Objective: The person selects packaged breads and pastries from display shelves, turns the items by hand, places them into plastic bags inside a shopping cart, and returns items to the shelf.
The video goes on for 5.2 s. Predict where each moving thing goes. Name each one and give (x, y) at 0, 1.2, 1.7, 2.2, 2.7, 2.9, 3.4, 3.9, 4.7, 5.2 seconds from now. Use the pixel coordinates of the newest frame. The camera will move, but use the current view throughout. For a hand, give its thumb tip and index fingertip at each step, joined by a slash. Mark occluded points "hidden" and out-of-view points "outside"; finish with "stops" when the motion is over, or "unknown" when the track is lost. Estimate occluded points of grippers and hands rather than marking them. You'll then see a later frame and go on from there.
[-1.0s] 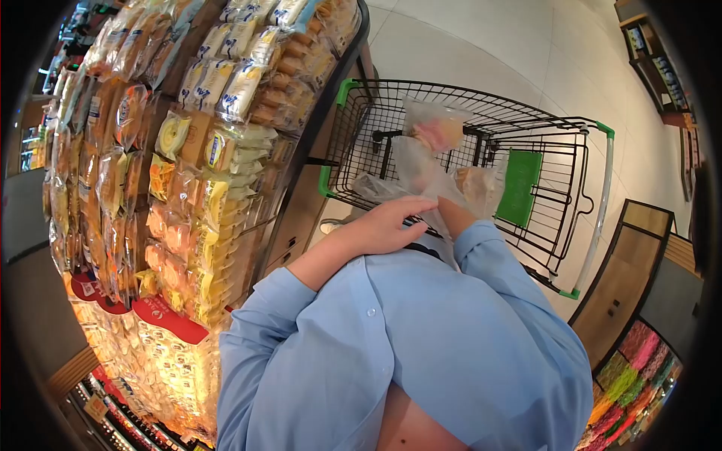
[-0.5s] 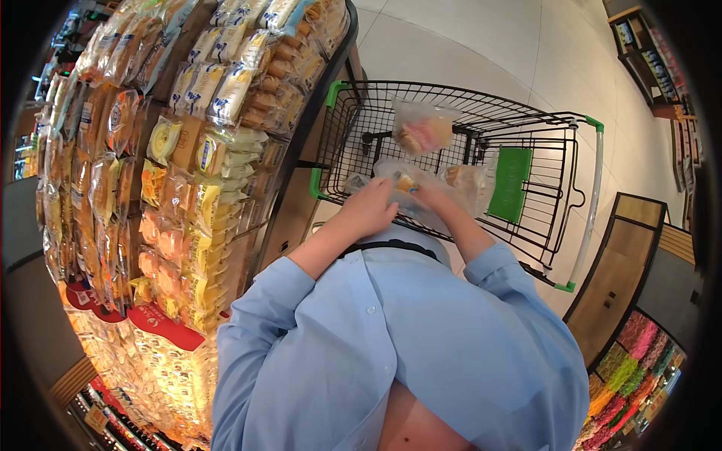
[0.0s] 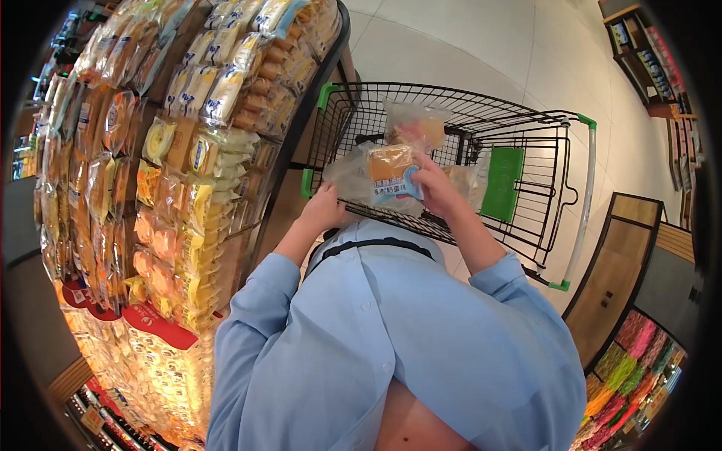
packaged cake with blue and white label: (393, 174) (304, 273) (266, 323) (271, 311) (236, 248) (200, 208) (157, 195) (166, 211) (164, 196) (179, 145)
thin translucent plastic bag: (352, 178) (338, 193) stops
left hand: (341, 202)/(335, 182) (266, 286)/(287, 286) (253, 339)/(251, 333) (250, 330)/(254, 324) (220, 279)/(218, 264) (187, 238)/(174, 222) (137, 219)/(143, 207) (144, 235)/(150, 222) (144, 219)/(147, 205) (157, 165)/(163, 155)
right hand: (412, 170)/(399, 156) (308, 248)/(300, 255) (274, 328)/(250, 326) (258, 302)/(260, 297) (239, 253)/(244, 245) (204, 200)/(214, 204) (209, 142)/(216, 166) (214, 135)/(212, 155) (218, 139)/(218, 148) (188, 133)/(194, 141)

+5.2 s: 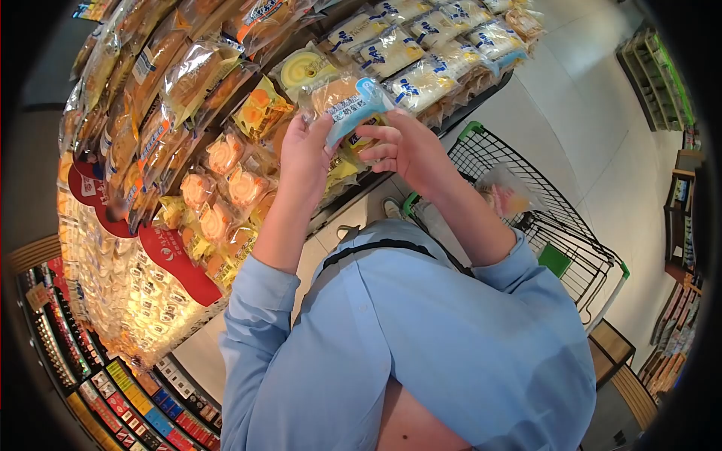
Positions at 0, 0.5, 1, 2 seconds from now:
left hand: (324, 113)/(326, 102) (366, 124)/(348, 83) (417, 161)/(411, 106) (317, 337)/(316, 335)
right hand: (394, 112)/(376, 114) (403, 133)/(393, 125) (429, 203)/(433, 200) (425, 228)/(429, 204)

